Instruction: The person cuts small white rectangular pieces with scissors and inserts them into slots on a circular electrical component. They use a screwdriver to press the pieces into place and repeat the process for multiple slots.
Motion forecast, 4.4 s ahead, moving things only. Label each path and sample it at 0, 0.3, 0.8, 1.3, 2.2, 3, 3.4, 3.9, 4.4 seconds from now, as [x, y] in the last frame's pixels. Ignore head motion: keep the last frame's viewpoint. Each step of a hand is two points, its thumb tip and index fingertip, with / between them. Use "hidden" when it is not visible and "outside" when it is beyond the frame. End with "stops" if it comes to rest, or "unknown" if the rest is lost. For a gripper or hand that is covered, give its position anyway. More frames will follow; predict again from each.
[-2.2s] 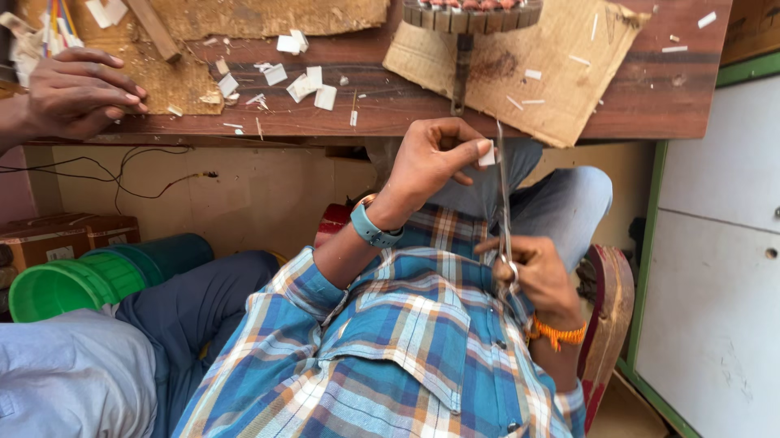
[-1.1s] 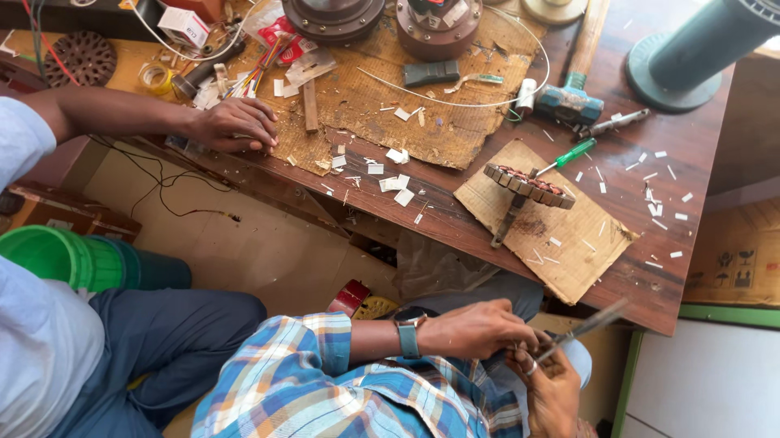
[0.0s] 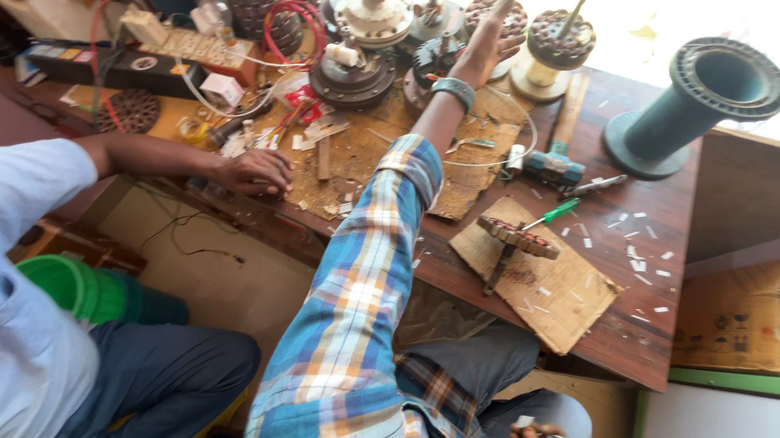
metal scissors: [583, 420] [590, 426] [579, 394] [584, 402] [545, 384] [473, 366] [477, 384] [479, 374] [491, 367]
small white insulation paper piece: [524, 422] [530, 400] [504, 374] hidden hidden [471, 300] [484, 327] [484, 322] [482, 309]
left hand: outside [515, 260]/[540, 232] [503, 386]/[508, 375] [507, 386]/[519, 380] [534, 414]/[548, 415] [467, 296]/[471, 293] [483, 323]/[485, 322] [484, 315]/[484, 316] [478, 300]/[483, 302]
right hand: [540, 381]/[560, 380] [536, 375]/[556, 375] [509, 377]/[529, 373] [508, 378]/[530, 378] [499, 409]/[514, 389] [441, 432]/[439, 379] outside/[444, 397] [448, 436]/[447, 395] [453, 420]/[456, 398]

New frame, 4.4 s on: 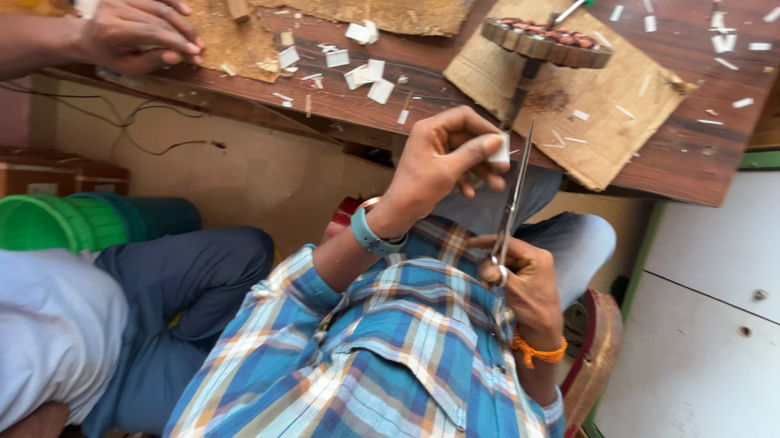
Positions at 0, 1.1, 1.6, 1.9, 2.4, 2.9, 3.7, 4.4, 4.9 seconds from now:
metal scissors: [512, 207] [578, 217] [687, 255] [692, 253] [540, 219] [544, 218] [665, 199] [658, 85] [664, 86]
small white insulation paper piece: [498, 148] [517, 143] [560, 217] [566, 235] [552, 184] [546, 187] [527, 163] [531, 163] [530, 150]
left hand: [492, 138]/[499, 139] [504, 146]/[513, 144] [548, 222]/[552, 214] [553, 240]/[578, 221] [544, 178]/[550, 171] [541, 181]/[546, 176] [516, 160]/[520, 158] [521, 158]/[520, 156] [524, 160]/[527, 153]
right hand: [475, 269]/[475, 244] [510, 254]/[510, 221] [569, 227]/[588, 222] [571, 245]/[590, 231] [491, 292]/[480, 240] [497, 292]/[486, 242] [602, 225]/[613, 198] [632, 142]/[635, 117] [531, 163]/[537, 146]

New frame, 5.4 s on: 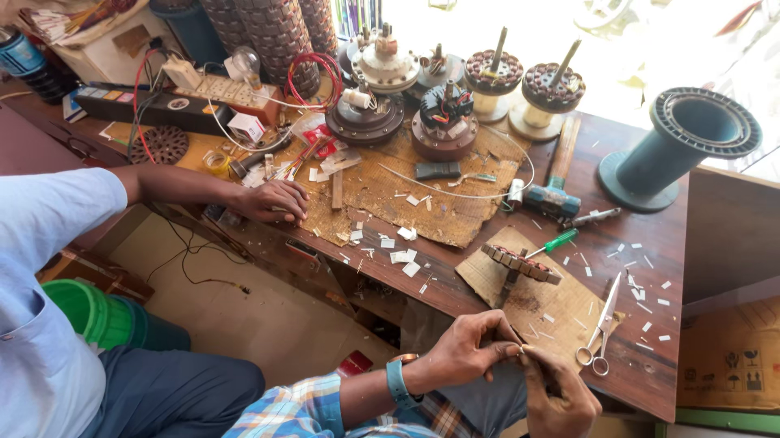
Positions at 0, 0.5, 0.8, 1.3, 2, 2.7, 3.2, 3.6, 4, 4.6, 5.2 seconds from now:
small white insulation paper piece: [522, 349] [521, 348] [545, 356] [537, 362] [528, 371] [523, 361] [527, 367] [531, 371] [536, 376] [526, 389] [516, 372]
left hand: [516, 348]/[515, 345] [513, 357]/[509, 346] [532, 364]/[533, 350] [543, 365]/[547, 354] [522, 367]/[529, 363] [514, 362]/[517, 356] [509, 355]/[511, 348] [513, 358]/[515, 348] [520, 390]/[544, 371] [517, 392]/[529, 380] [511, 382]/[516, 365]
right hand: [527, 358]/[534, 346] [528, 355]/[530, 350] [544, 354]/[542, 347] [556, 364]/[564, 354] [527, 374]/[537, 371] [528, 365]/[527, 357] [517, 357]/[515, 354] [513, 363]/[520, 358] [541, 379]/[536, 375] [531, 385]/[523, 390] [519, 371]/[508, 367]

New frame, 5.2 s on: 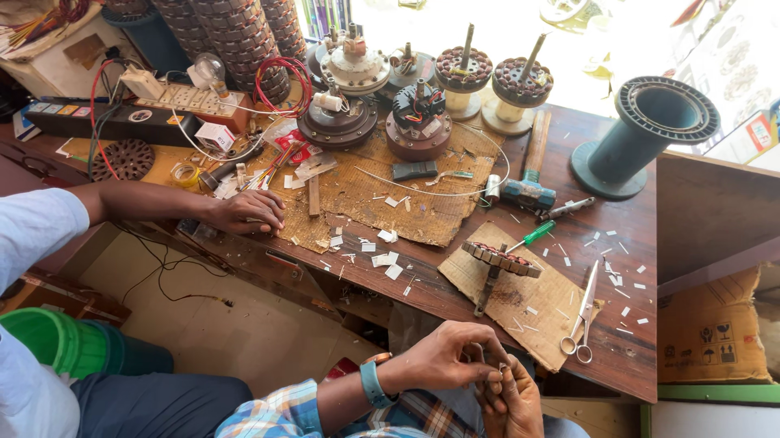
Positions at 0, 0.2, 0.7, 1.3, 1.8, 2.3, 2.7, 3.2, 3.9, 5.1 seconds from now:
small white insulation paper piece: [503, 366] [502, 363] [522, 386] [546, 413] outside [540, 364] [526, 309] [553, 300] [540, 295] [545, 310]
circular motor stator with shaft: [501, 259] [501, 259] [501, 259] [505, 267] [516, 275] [521, 291] [524, 288] [528, 284] [525, 287] [534, 300]
left hand: [498, 377]/[502, 360] [497, 372]/[501, 361] [496, 366]/[493, 364] [495, 294]/[525, 250] [520, 279]/[544, 241] [530, 303]/[544, 258] [522, 299]/[537, 273] [529, 288]/[536, 272] [535, 299]/[538, 274] [532, 311]/[527, 299]
right hand: [506, 364]/[495, 361] [507, 362]/[490, 346] [501, 358]/[477, 354] [549, 416]/[552, 404] [562, 437]/[568, 434] [535, 316]/[538, 315] [530, 306]/[535, 309] [549, 296]/[559, 300] [545, 298]/[551, 292] [548, 315]/[553, 314]

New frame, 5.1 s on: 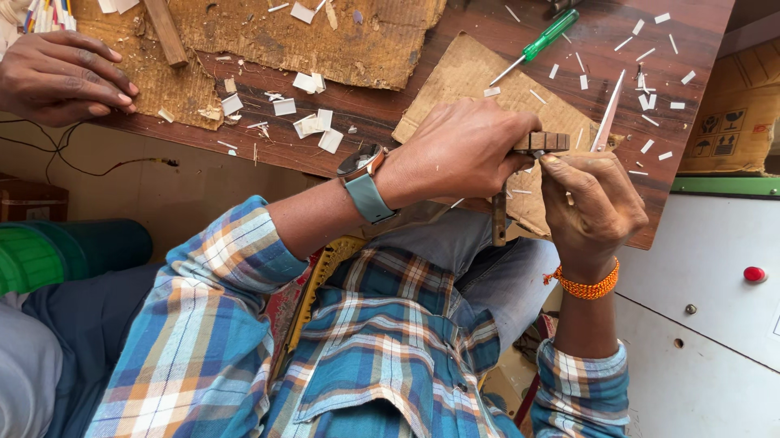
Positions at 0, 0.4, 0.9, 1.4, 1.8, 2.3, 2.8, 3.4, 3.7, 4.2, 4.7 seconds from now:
small white insulation paper piece: [540, 155] [532, 159] [521, 164] [509, 169] [496, 173] [495, 172] [493, 167] [484, 181] hidden hidden hidden
circular motor stator with shaft: [526, 144] [531, 141] [531, 136] [506, 156] [488, 159] [490, 158] [488, 153] [480, 168] [480, 180] [485, 190] [479, 183]
left hand: [521, 159]/[516, 140] [527, 155]/[514, 137] [520, 149]/[519, 134] [496, 176]/[531, 141] [483, 187]/[491, 134] [489, 178]/[480, 132] [487, 179]/[479, 128] [480, 184]/[474, 147] [472, 198]/[472, 163] [476, 208]/[479, 159] [468, 211]/[471, 173]
right hand: [542, 159]/[551, 162] [541, 152]/[544, 153] [545, 150]/[541, 143] [510, 166]/[541, 155] [487, 177]/[510, 134] [492, 171]/[511, 126] [498, 170]/[501, 130] [479, 180]/[500, 146] [478, 195]/[506, 156] [488, 193]/[511, 174] [484, 195]/[505, 181]

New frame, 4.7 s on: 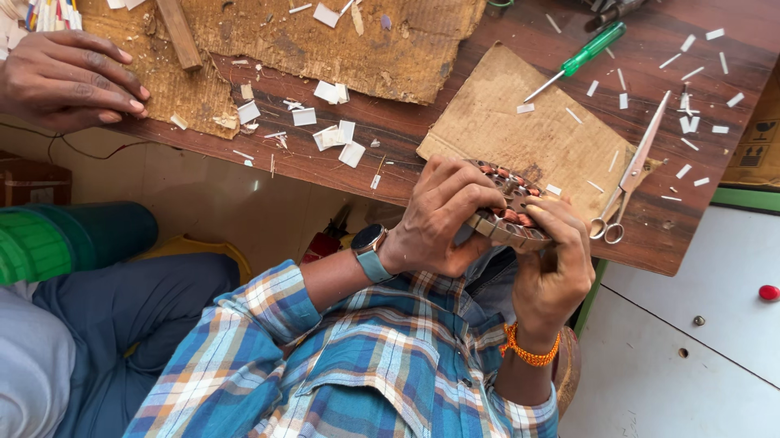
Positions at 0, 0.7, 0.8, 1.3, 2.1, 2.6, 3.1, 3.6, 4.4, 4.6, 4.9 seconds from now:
circular motor stator with shaft: [508, 209] [538, 190] [538, 180] [542, 162] [494, 212] [509, 211] [503, 214] [505, 161] [503, 169] [513, 164] [508, 182]
green-handled screwdriver: [578, 61] [578, 61] [578, 61] [578, 61] [578, 61] [578, 61] [578, 61] [578, 61] [578, 61] [575, 47] [621, 68]
left hand: [493, 235]/[501, 200] [521, 212]/[523, 171] [526, 200]/[528, 156] [525, 180]/[523, 147] [492, 242]/[496, 217] [503, 240]/[506, 208] [501, 240]/[512, 211] [502, 189]/[504, 119] [481, 174]/[520, 112] [494, 175]/[547, 100] [492, 199]/[546, 127]
right hand: [513, 222]/[535, 208] [550, 216]/[583, 191] [546, 219]/[580, 199] [527, 188]/[551, 179] [508, 232]/[522, 223] [522, 231]/[539, 216] [523, 229]/[538, 219] [487, 214]/[496, 191] [605, 91]/[601, 82] [558, 43]/[598, 34] [607, 74]/[689, 25]

